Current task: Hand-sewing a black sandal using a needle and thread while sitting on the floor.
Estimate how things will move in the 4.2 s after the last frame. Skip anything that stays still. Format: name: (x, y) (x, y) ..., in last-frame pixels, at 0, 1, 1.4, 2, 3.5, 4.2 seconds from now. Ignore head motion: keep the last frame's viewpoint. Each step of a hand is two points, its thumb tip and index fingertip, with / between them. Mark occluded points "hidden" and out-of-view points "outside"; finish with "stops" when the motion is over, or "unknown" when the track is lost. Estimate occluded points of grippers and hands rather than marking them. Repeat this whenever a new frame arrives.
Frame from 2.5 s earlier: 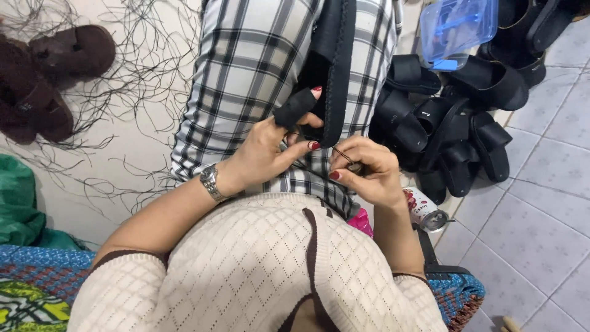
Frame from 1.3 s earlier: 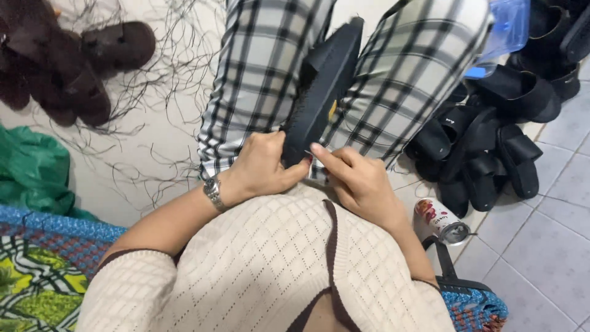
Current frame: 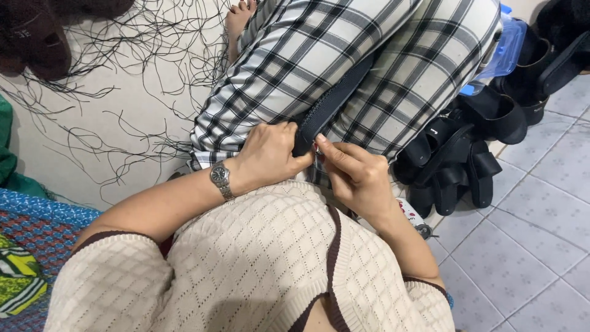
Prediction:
sewing awl needle with handle: (327, 155) (325, 154) (327, 155) (334, 164) (371, 187) (367, 177)
black sewing thread: hidden hidden (311, 145) (283, 153) (332, 164) (330, 160)
left hand: (315, 154)/(292, 140) (312, 152)/(292, 141) (313, 149)/(291, 136) (263, 147)/(241, 145) (304, 153)/(296, 125) (308, 154)/(306, 117)
right hand: (330, 158)/(315, 138) (327, 155)/(315, 141) (318, 157)/(314, 138) (330, 166)/(326, 153) (356, 191)/(359, 176) (357, 179)/(351, 172)

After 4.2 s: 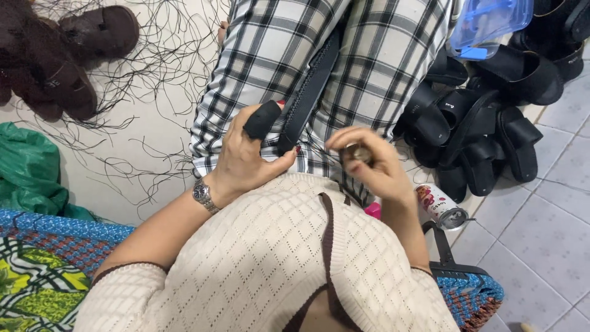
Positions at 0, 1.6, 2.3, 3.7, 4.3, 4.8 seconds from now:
sewing awl needle with handle: (355, 157) (535, 200) (320, 150) (315, 143) (312, 140) (311, 137)
black sewing thread: (316, 146) (333, 164) hidden hidden hidden hidden
left hand: (296, 144)/(284, 108) (261, 135)/(252, 103) (303, 142)/(284, 136) (296, 143)/(280, 139) (296, 140)/(283, 133) (301, 139)/(284, 130)
right hand: (344, 160)/(339, 155) (589, 204)/(557, 196) (326, 155)/(308, 134) (322, 150)/(300, 132) (316, 145)/(296, 129) (312, 135)/(293, 125)

